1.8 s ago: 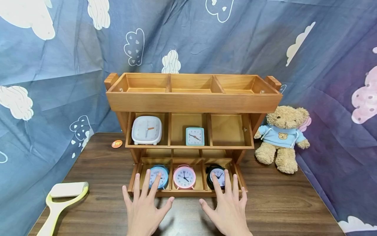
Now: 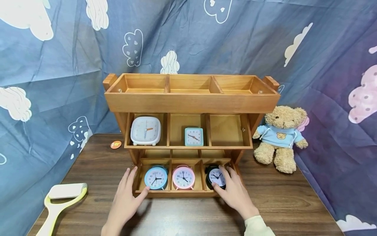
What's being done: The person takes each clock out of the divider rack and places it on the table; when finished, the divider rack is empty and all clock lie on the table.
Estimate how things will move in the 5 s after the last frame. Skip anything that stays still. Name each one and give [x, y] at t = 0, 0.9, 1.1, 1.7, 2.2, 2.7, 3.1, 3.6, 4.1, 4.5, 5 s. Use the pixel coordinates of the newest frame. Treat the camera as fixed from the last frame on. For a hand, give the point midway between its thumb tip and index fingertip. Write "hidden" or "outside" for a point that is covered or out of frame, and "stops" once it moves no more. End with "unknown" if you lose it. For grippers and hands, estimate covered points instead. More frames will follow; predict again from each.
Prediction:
black round alarm clock: [216, 177] [219, 174] [228, 172] [261, 170] [256, 178] stops
right hand: [222, 174] [224, 174] [233, 172] [266, 170] [260, 178] [259, 177] [238, 173] [189, 177] [184, 178] [185, 178] [186, 174]

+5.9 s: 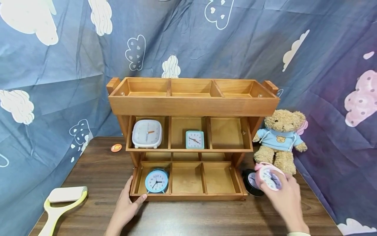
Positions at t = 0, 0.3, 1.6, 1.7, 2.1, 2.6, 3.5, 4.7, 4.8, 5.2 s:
pink round alarm clock: [269, 178] [284, 182] [278, 187] [279, 186] [281, 191] stops
blue round alarm clock: [157, 182] [157, 182] [157, 182] [157, 182] [157, 182] [157, 182] [156, 181] [158, 175] [162, 175] [215, 182]
right hand: [271, 178] [287, 180] [281, 181] [278, 180] [233, 177] [179, 180] [157, 183] [160, 177] [164, 176] [218, 183]

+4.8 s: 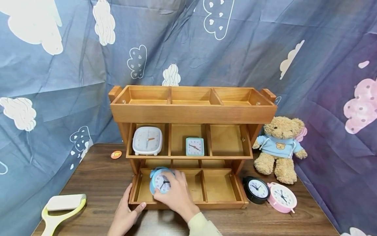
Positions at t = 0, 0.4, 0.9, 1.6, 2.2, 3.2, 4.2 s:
blue round alarm clock: [162, 182] [215, 189] [307, 194] [305, 202] stops
right hand: [164, 183] [218, 190] [309, 191] [307, 195] [258, 156] [204, 142] [208, 146]

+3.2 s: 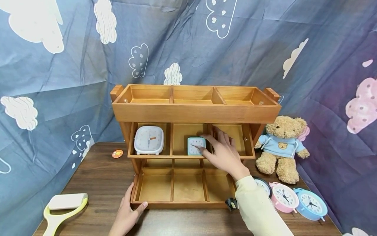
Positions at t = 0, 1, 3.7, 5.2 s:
small teal square clock: [196, 146] [198, 146] [313, 228] [313, 228]
right hand: [206, 142] [210, 145] [322, 213] [153, 142]

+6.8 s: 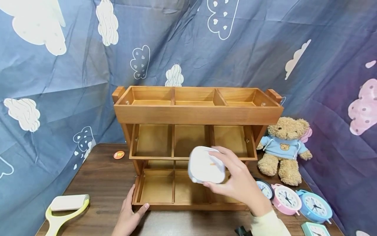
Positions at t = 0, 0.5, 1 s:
white rounded square clock: [207, 165] [265, 196] hidden
right hand: [212, 169] [269, 199] unknown

